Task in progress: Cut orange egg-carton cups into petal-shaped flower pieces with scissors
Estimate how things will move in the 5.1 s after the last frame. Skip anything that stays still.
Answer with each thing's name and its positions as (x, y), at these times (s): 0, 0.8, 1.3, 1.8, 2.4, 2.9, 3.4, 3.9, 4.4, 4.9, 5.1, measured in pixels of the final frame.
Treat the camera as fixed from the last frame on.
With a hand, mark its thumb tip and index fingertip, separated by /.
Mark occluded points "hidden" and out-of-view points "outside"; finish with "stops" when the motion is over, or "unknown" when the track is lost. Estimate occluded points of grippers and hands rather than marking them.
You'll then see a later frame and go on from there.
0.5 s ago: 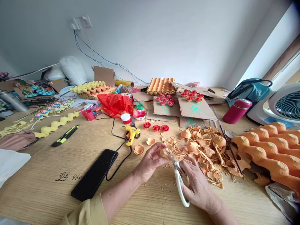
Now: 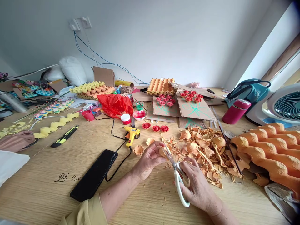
white-handled scissors: (177, 170) (189, 156) (193, 154) (193, 158) (190, 159) (192, 157) (191, 156) (197, 158) (187, 155) (190, 159) (193, 153)
orange egg-carton cup with uneven rim: (164, 152) (171, 161) (172, 161) (167, 147) (167, 147) (167, 147) (168, 147) (180, 165) (172, 157) (173, 168) (175, 167)
orange egg-carton cup with petal edges: (138, 150) (138, 150) (138, 150) (156, 146) hidden hidden (138, 150) stops
left hand: (167, 159)/(164, 148) (176, 168)/(172, 157) (172, 164)/(170, 154) (154, 151)/(156, 152) (152, 144)/(151, 146) (147, 139)/(149, 140) (166, 153)/(167, 155) (181, 165)/(176, 165) (170, 158)/(167, 158) (170, 164)/(179, 162) (173, 166)/(173, 167)
right hand: (174, 180)/(183, 181) (177, 166)/(179, 159) (181, 163)/(183, 158) (181, 165)/(183, 163) (179, 170)/(181, 165) (182, 168)/(181, 166) (184, 165)/(183, 163) (194, 163)/(190, 173) (182, 159)/(186, 166) (194, 157)/(188, 173) (192, 154)/(189, 164)

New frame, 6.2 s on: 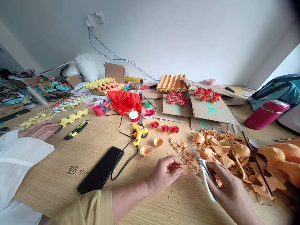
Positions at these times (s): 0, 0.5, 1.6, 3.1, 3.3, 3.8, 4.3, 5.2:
white-handled scissors: (202, 166) (207, 163) (193, 172) (194, 171) (194, 170) (193, 170) (191, 171) (192, 174)
orange egg-carton cup with uneven rim: (185, 169) (188, 173) (175, 161) (178, 162) (177, 160) (177, 162) (179, 165) (179, 165)
left hand: (185, 171)/(183, 169) (190, 172)/(185, 172) (182, 162)/(178, 161) (183, 161)/(179, 161) (181, 158)/(179, 158) (183, 161)/(180, 160) (186, 164)/(184, 165) (187, 168)/(186, 168)
right hand: (200, 175)/(204, 175) (195, 175)/(196, 169) (194, 179)/(200, 182) (196, 178)/(197, 175) (196, 177)/(196, 171) (195, 178)/(195, 172) (193, 180)/(192, 170) (193, 186)/(195, 177)

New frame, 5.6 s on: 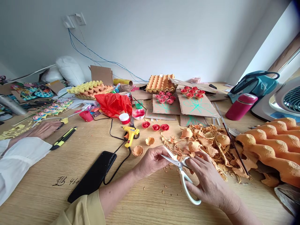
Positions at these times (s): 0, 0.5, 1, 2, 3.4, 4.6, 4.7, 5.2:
white-handled scissors: (181, 167) (181, 167) (181, 165) (186, 160) (194, 157) (181, 164) stops
orange egg-carton cup with uneven rim: (168, 160) (166, 159) (167, 157) (175, 176) (175, 161) (165, 150) stops
left hand: (175, 160)/(173, 162) (170, 161)/(172, 162) (170, 160)/(171, 159) (178, 180)/(176, 177) (182, 175)/(176, 152) (169, 155)/(165, 141) (169, 156)/(165, 141) (172, 159)/(167, 145)
right hand: (182, 179)/(186, 173) (182, 178)/(189, 176) (183, 173)/(190, 176) (179, 174)/(180, 170) (181, 167)/(184, 161) (179, 171)/(184, 176) (179, 171)/(184, 176) (178, 174)/(182, 175)

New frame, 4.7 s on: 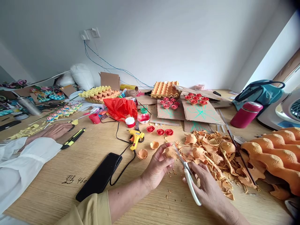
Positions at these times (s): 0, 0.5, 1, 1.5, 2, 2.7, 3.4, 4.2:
white-handled scissors: (186, 169) (186, 170) (186, 173) (186, 173) (187, 173) (188, 173) (201, 162) (201, 161)
orange egg-carton cup with uneven rim: (171, 153) (171, 155) (172, 157) (172, 157) (173, 156) (171, 153) (179, 163) (179, 165)
left hand: (174, 159)/(171, 145) (177, 163)/(173, 149) (180, 164)/(173, 152) (179, 164)/(173, 151) (178, 164)/(173, 150) (177, 161)/(172, 146) (186, 171)/(179, 158) (179, 166)/(179, 157)
right hand: (184, 175)/(189, 181) (183, 178)/(187, 180) (182, 181)/(185, 183) (182, 181)/(184, 183) (184, 181)/(186, 186) (184, 181)/(188, 187) (187, 171)/(188, 166) (187, 171)/(190, 164)

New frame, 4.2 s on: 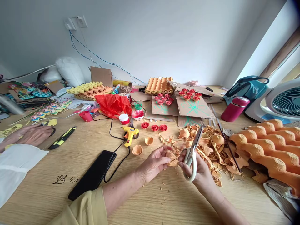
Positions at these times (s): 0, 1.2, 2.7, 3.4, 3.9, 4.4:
white-handled scissors: (192, 153) (186, 160) (182, 166) (182, 167) (183, 167) (186, 160)
orange egg-carton cup with uneven rim: (172, 158) (170, 158) (166, 157) stops
left hand: (172, 159)/(172, 150) (176, 161)/(172, 153) (172, 163)/(167, 151) (174, 165)/(168, 150) (175, 164)/(167, 150) (173, 157)/(166, 152)
right hand: (179, 164)/(182, 157) (181, 168)/(186, 168) (183, 173)/(184, 168) (183, 174)/(186, 170) (183, 173)/(189, 173) (184, 163)/(190, 171)

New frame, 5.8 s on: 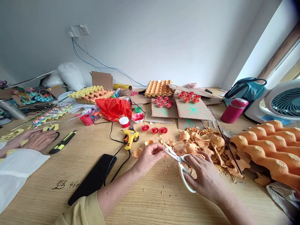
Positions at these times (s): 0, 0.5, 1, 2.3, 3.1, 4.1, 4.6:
white-handled scissors: (180, 161) (179, 162) (179, 164) (180, 166) (179, 167) stops
orange egg-carton cup with uneven rim: (165, 151) (167, 154) (169, 158) (169, 158) (167, 158) stops
left hand: (169, 152)/(167, 152) (171, 155)/(170, 154) (175, 159)/(174, 159) (177, 161)/(175, 162) (173, 162)/(174, 162) (171, 164)/(173, 163) (170, 167)/(173, 164)
right hand: (183, 170)/(183, 165) (182, 171)/(183, 167) (181, 175)/(181, 168) (181, 177)/(184, 173) (180, 178)/(184, 174) (179, 178)/(184, 176) (179, 179)/(186, 177)

